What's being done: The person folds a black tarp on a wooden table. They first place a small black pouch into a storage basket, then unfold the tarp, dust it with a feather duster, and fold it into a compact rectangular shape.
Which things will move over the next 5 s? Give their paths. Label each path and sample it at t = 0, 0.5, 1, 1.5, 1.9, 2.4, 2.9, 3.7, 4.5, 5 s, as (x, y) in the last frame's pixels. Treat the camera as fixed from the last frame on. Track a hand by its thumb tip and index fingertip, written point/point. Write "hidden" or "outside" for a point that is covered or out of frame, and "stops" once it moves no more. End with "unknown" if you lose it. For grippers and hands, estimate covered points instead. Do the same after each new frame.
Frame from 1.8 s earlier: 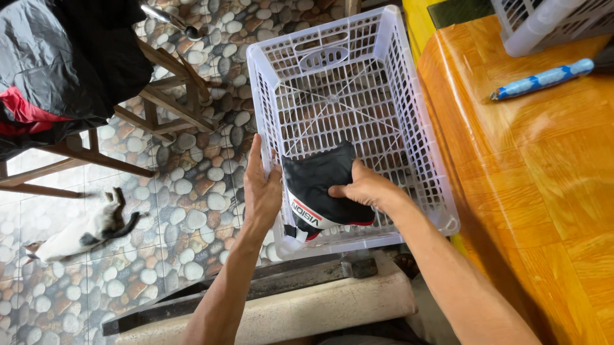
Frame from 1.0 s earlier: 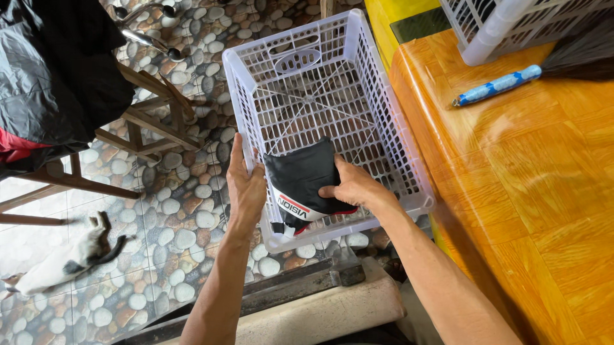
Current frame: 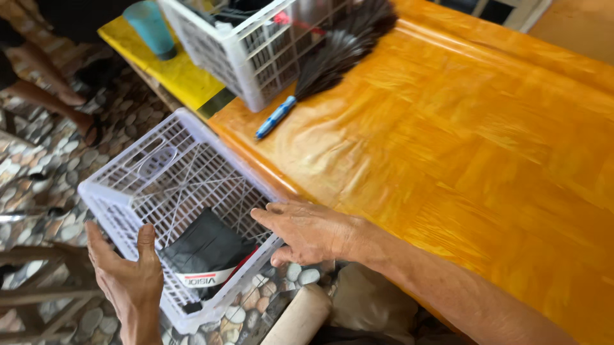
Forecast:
left hand: (151, 232)/(91, 230) (419, 189)/(406, 150) outside outside unknown
right hand: (276, 270)/(259, 224) (510, 281)/(536, 240) outside outside outside unknown

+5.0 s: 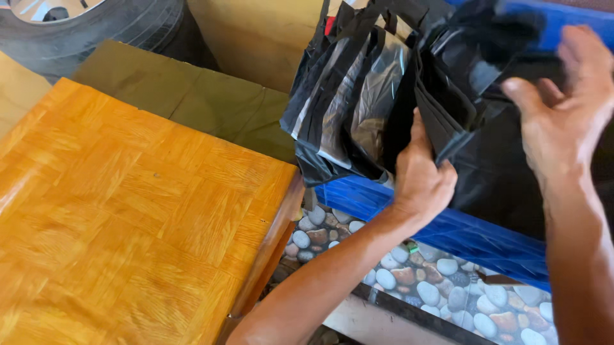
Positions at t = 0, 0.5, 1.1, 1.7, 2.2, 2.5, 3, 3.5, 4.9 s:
long black folded tarp: (499, 134) (454, 131) (180, 257) outside (39, 331) (119, 319) (88, 337) (86, 317) outside
left hand: (445, 162)/(415, 111) (328, 94)/(321, 91) outside outside outside outside outside (8, 277)/(12, 223) outside
right hand: (510, 95)/(560, 46) (380, 189)/(372, 167) (318, 165)/(299, 151) (236, 168)/(195, 164) (266, 268)/(250, 235) unknown

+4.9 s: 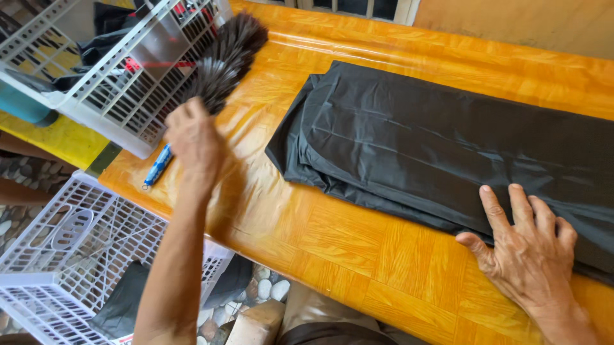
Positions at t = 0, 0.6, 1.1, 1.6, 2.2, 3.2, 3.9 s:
long black folded tarp: (470, 158) (470, 158) (470, 158) (470, 158) (470, 158) (533, 187) (509, 170)
feather duster with blue handle: (211, 84) (363, 95) (371, 145) outside outside (488, 237) (483, 206)
left hand: (209, 135)/(205, 120) (384, 163)/(356, 186) (354, 186)/(330, 148) (363, 184)/(329, 141) (364, 185)/(348, 141) (417, 93)/(419, 102) (382, 144)/(403, 139)
right hand: (461, 247)/(489, 199) (379, 230)/(399, 176) (410, 252)/(400, 210) outside outside outside (527, 281)/(520, 252)

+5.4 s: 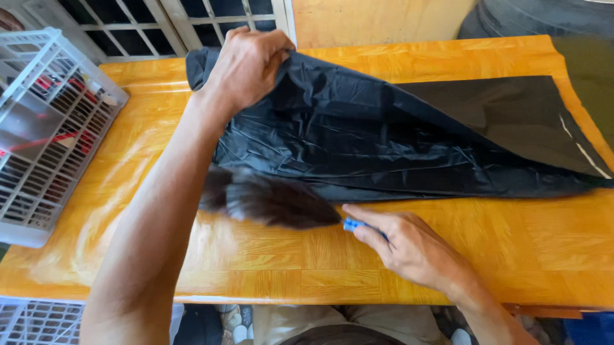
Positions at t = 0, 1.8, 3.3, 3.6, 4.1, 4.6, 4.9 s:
long black folded tarp: (384, 134) (380, 137) (374, 136) (370, 143) stops
feather duster with blue handle: (269, 201) outside outside outside (609, 156) (230, 162) (112, 154)
left hand: (281, 59)/(291, 59) (296, 70)/(291, 72) (302, 177)/(309, 159) (311, 189)/(329, 165) (302, 179)/(319, 174) (294, 217)/(309, 212) (144, 195)/(153, 216)
right hand: (358, 237)/(347, 215) outside outside outside (606, 293)/outside (325, 286)/(316, 244) (332, 254)/(327, 219)

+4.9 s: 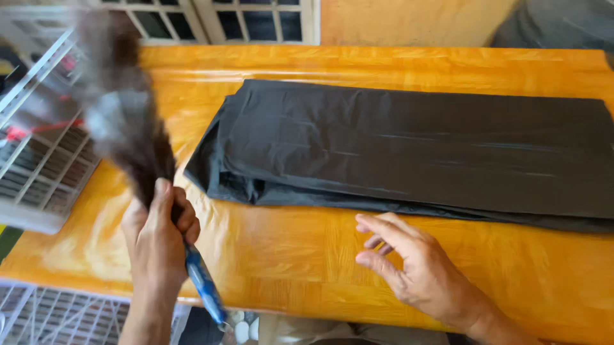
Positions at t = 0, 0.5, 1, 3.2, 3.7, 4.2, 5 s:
long black folded tarp: (403, 149) (403, 149) (405, 152) (386, 150) stops
feather duster with blue handle: (134, 139) outside outside hidden (354, 116) outside (291, 233)
left hand: (164, 185)/(174, 208) (414, 137)/(407, 110) (263, 122)/(224, 101) (289, 190)/(289, 151) (319, 197)/(314, 153) (319, 202)/(315, 158) (312, 223)/(284, 190)
right hand: (361, 264)/(357, 225) (595, 249)/outside outside unknown

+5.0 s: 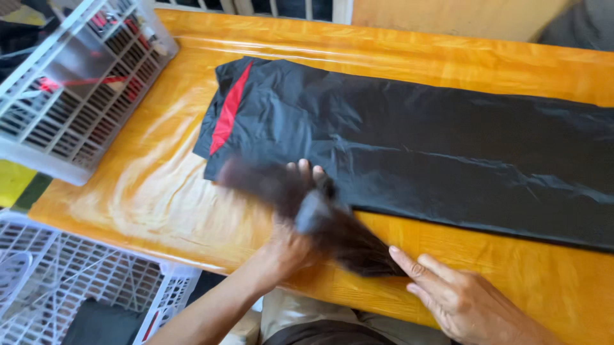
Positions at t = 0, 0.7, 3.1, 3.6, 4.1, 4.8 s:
long black folded tarp: (422, 153) (422, 153) (422, 153) (413, 150) (401, 151) (399, 148)
feather duster with blue handle: (321, 218) (377, 107) hidden hidden hidden hidden
left hand: (341, 212)/(318, 176) (353, 222)/(325, 175) (300, 182)/(264, 150) (239, 157)/(195, 142) (230, 165)/(210, 147) (240, 198)/(257, 172)
right hand: (412, 298)/(394, 254) (429, 192)/(409, 157) unknown

